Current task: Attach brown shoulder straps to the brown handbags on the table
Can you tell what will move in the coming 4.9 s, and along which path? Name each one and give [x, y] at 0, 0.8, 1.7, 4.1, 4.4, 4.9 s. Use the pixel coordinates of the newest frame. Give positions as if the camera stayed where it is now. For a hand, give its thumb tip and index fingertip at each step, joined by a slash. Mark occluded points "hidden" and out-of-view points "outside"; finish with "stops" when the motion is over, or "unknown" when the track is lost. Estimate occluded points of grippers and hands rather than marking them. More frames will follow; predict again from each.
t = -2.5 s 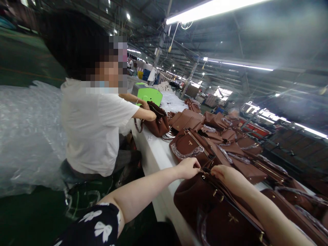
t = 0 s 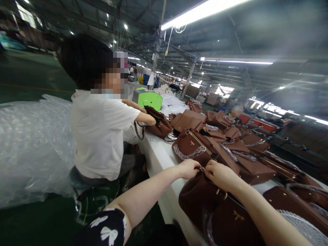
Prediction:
brown shoulder strap with gold hardware: [211, 182] [216, 177] [215, 178] outside [192, 224] outside
brown handbag with gold emblem: [223, 213] [224, 213] [223, 214] [251, 239] stops
left hand: [199, 171]/[202, 173] [213, 165]/[209, 168] [212, 176]/[213, 177] [134, 199]/[138, 182] unknown
right hand: [207, 172]/[207, 178] [213, 175]/[211, 170] [211, 178]/[211, 185] outside outside outside

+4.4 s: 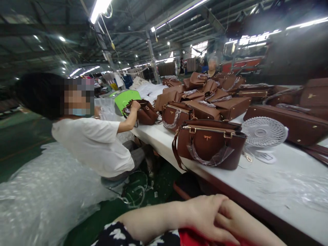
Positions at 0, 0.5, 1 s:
brown shoulder strap with gold hardware: [177, 156] [221, 192] [186, 177]
left hand: [233, 245]/[229, 200] [229, 204]/[227, 196] [243, 166]/[239, 170]
right hand: [210, 213]/[211, 223] [232, 197]/[228, 206] [245, 163]/[246, 179]

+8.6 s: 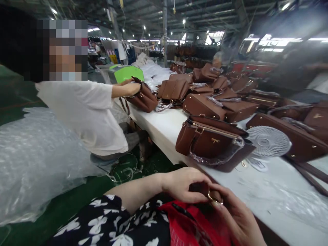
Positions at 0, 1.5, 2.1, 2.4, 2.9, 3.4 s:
brown shoulder strap with gold hardware: [209, 193] [242, 194] [248, 187] [247, 190] [255, 193] [245, 192]
left hand: [206, 203]/[209, 188] [232, 190]/[223, 193] [234, 186]/[222, 190] [239, 188]/[230, 193] [231, 189]/[225, 195] [236, 189]/[235, 196]
right hand: [215, 202]/[210, 187] [256, 196]/[248, 190] [260, 193]/[253, 182] [249, 193]/[244, 183] [257, 194]/[255, 185] [247, 192]/[242, 181]

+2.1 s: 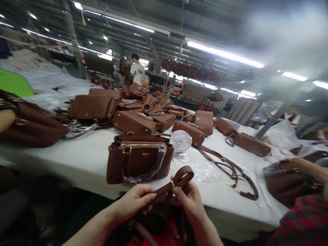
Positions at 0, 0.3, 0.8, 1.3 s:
left hand: [160, 194]/[155, 204] [162, 194]/[161, 202] [158, 199]/[158, 208] [162, 197]/[166, 202]

